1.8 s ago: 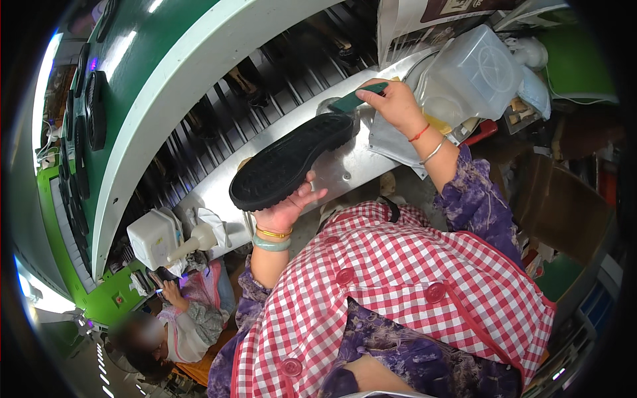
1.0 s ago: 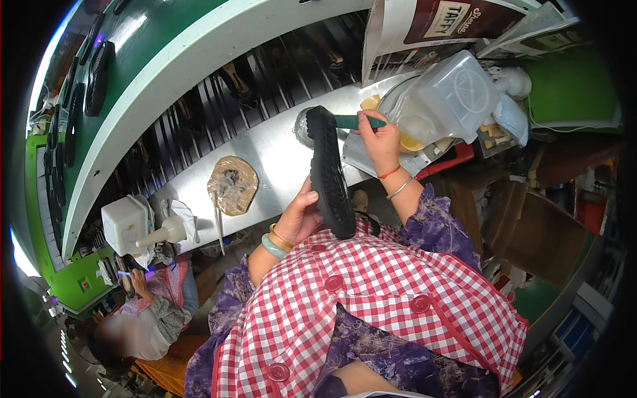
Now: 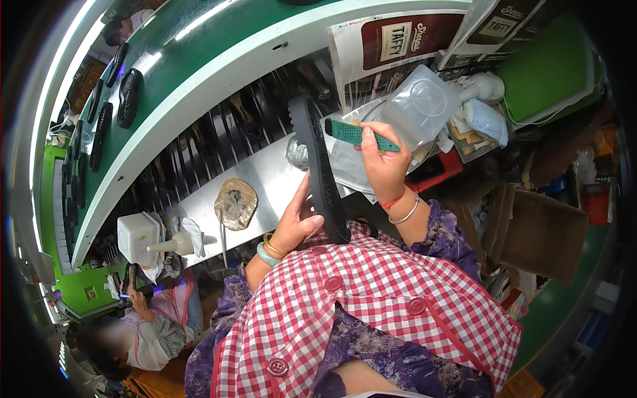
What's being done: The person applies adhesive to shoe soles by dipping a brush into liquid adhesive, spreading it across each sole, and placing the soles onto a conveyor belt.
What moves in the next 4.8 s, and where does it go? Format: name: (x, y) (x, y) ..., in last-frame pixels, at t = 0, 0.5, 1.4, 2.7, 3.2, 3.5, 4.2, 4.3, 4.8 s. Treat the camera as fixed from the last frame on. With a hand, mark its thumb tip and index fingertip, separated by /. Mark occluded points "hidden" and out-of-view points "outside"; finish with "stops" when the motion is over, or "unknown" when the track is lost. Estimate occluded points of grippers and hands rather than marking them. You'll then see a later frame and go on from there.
green adhesive brush: (360, 136) (342, 156) (357, 109) (338, 96) (316, 95) (330, 100) (390, 145) (397, 149) (408, 143)
black rubber shoe sole: (320, 169) (295, 163) (291, 152) hidden hidden hidden hidden hidden hidden
black rubber shoe sole: hidden hidden hidden hidden hidden (95, 119) (272, 174) (273, 172) (269, 179)
black rubber shoe sole: hidden hidden hidden hidden hidden (106, 111) (284, 162) (287, 165) (284, 182)
left hand: (322, 218)/(310, 169) (287, 192)/(290, 159) (297, 214)/(282, 157) (120, 102)/(110, 92) (100, 126)/(93, 116) (105, 134)/(99, 122) (294, 199)/(263, 186) (297, 196)/(265, 182) (284, 203)/(252, 183)
right hand: (361, 132)/(361, 127) (344, 147)/(342, 145) (367, 103)/(360, 97) (355, 88)/(346, 84) (334, 86)/(326, 85) (351, 93)/(341, 91) (412, 135)/(401, 132) (418, 139)/(407, 137) (413, 139)/(414, 136)

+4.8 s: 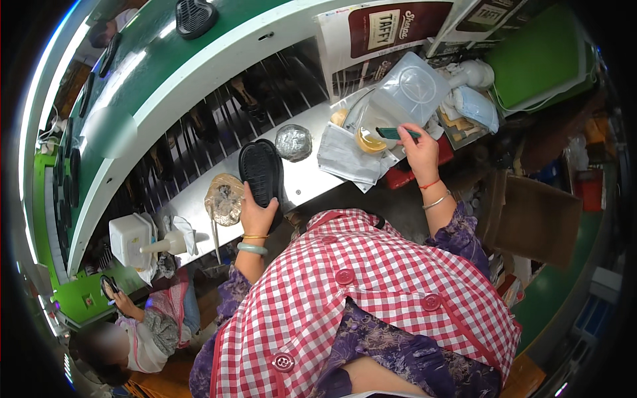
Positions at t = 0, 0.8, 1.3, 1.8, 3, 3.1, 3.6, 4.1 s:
green adhesive brush: (396, 133) (388, 138) (387, 141) (322, 147) (304, 198) (299, 200) (306, 193) (363, 174)
black rubber shoe sole: (261, 176) (286, 162) (292, 168) (294, 163) (312, 173) (317, 181) (326, 205) (315, 198)
black rubber shoe sole: (276, 179) (262, 174) stops
left hand: (276, 200)/(244, 180) (268, 171)/(289, 156) (263, 171)/(291, 160) (247, 177)/(294, 161) (260, 164)/(314, 162) (267, 163)/(321, 166) (277, 152)/(330, 181) (283, 165)/(317, 180)
right hand: (401, 129)/(402, 127) (395, 136)/(394, 131) (396, 137)/(393, 135) (339, 135)/(328, 136) (305, 180)/(301, 186) (297, 184)/(296, 188) (300, 182)/(303, 186) (370, 160)/(367, 163)

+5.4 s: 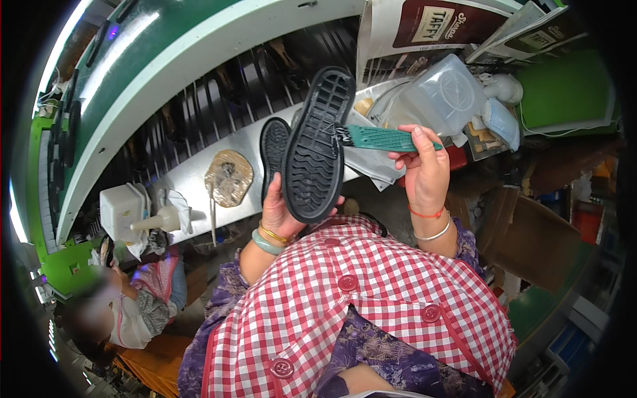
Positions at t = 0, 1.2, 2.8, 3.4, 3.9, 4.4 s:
green adhesive brush: (386, 139) (337, 204) (350, 154) (350, 156) (369, 161) (362, 159)
black rubber shoe sole: (318, 144) (330, 145) (321, 158) (287, 147) (236, 151) (245, 203)
left hand: (273, 169)/(323, 162) (268, 162)/(321, 152) (278, 151)/(324, 151) (284, 189)/(283, 141) (303, 210)/(248, 153) (309, 190)/(309, 166)
right hand: (422, 130)/(404, 127) (354, 195)/(340, 191) (371, 150)/(362, 143) (367, 144)/(358, 141) (374, 153)/(365, 154) (376, 144)/(363, 147)

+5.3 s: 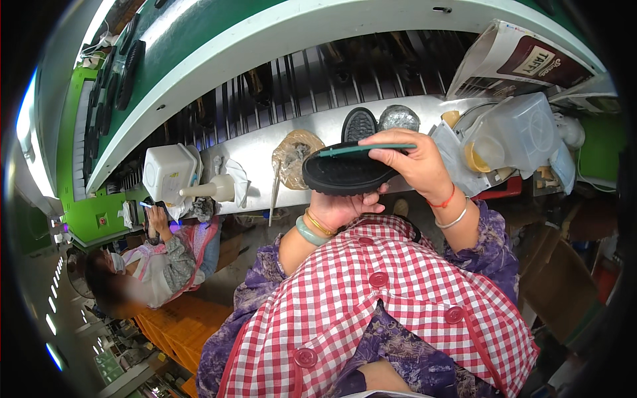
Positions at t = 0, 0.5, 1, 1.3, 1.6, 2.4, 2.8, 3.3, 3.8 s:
green adhesive brush: (363, 148) (410, 115) (418, 127) (434, 129) (442, 124) (426, 133) (426, 147) (421, 176) (413, 131)
black rubber shoe sole: (353, 167) (358, 153) (353, 150) (357, 152) (380, 160) (391, 170) (391, 167) stops
left hand: (329, 154)/(378, 160) (318, 144)/(365, 147) (309, 143)/(355, 144) (314, 144)/(361, 146) (348, 161)/(387, 159) (379, 195)/(387, 168) (381, 195)/(385, 167) (378, 189)/(383, 164) (377, 191)/(382, 165)
right hand: (378, 151)/(370, 140) (415, 119)/(408, 111) (427, 123)/(422, 117) (438, 128)/(436, 125) (448, 123)/(444, 117) (432, 125)/(427, 125) (431, 139)/(426, 139) (428, 167)/(424, 168) (418, 126)/(417, 123)

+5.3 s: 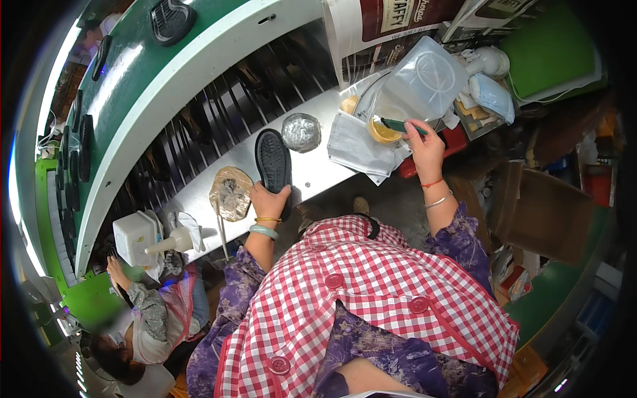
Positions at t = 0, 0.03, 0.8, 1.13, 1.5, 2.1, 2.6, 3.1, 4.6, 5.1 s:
green adhesive brush: (401, 126) (400, 126) (402, 135) (347, 140) (332, 157) (321, 197) (303, 201) (357, 183) (353, 120) (317, 160)
black rubber shoe sole: (274, 171) (274, 171) (295, 164) (309, 163) (309, 162) (316, 164) (334, 201) (326, 202) (307, 149) (302, 148)
left hand: (287, 187)/(260, 183) (285, 186)/(260, 182) (268, 175)/(302, 163) (258, 176)/(310, 162) (255, 177)/(307, 159) (260, 168)/(313, 159) (280, 158)/(334, 174) (278, 157)/(331, 181) (265, 175)/(311, 162) (261, 176)/(307, 160)
right hand: (408, 125)/(408, 122) (406, 125)/(406, 122) (416, 129)/(410, 128) (365, 127)/(352, 127) (344, 145)/(335, 145) (326, 182)/(319, 183) (295, 192)/(298, 195) (359, 174)/(357, 177) (377, 113)/(360, 110) (335, 151)/(322, 147)

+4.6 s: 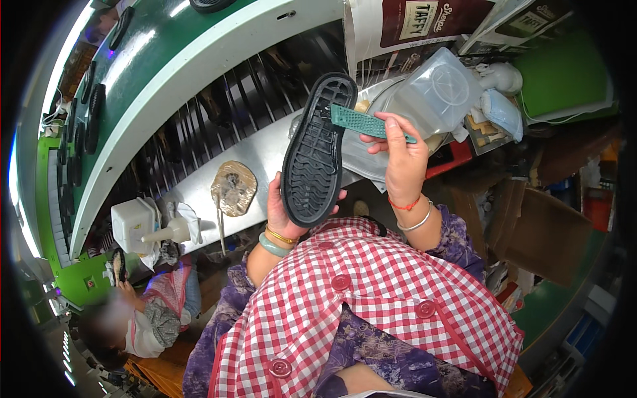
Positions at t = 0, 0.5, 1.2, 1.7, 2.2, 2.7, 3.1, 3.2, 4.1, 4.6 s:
green adhesive brush: (370, 124) (331, 161) (317, 207) (309, 195) (332, 192) (385, 177) (336, 159) (358, 139) (369, 159) (353, 161)
black rubber shoe sole: (318, 149) (313, 148) (319, 154) (331, 192) (333, 204) (320, 198) (324, 159) (316, 163) (263, 154) (226, 172)
left hand: (274, 171)/(321, 163) (270, 173)/(318, 160) (268, 166)/(312, 154) (289, 161)/(338, 173) (297, 168)/(328, 180) (280, 162)/(312, 177) (279, 147)/(325, 150) (279, 149)/(325, 148) (275, 190)/(260, 152) (308, 212)/(264, 171)
right hand: (395, 120)/(378, 116) (351, 154)/(337, 149) (329, 194)/(317, 193) (307, 179)/(307, 185) (324, 183)/(327, 186) (385, 164)/(382, 168) (348, 145)/(340, 142) (362, 133)/(356, 130) (372, 149)/(368, 147) (360, 150)/(352, 153)

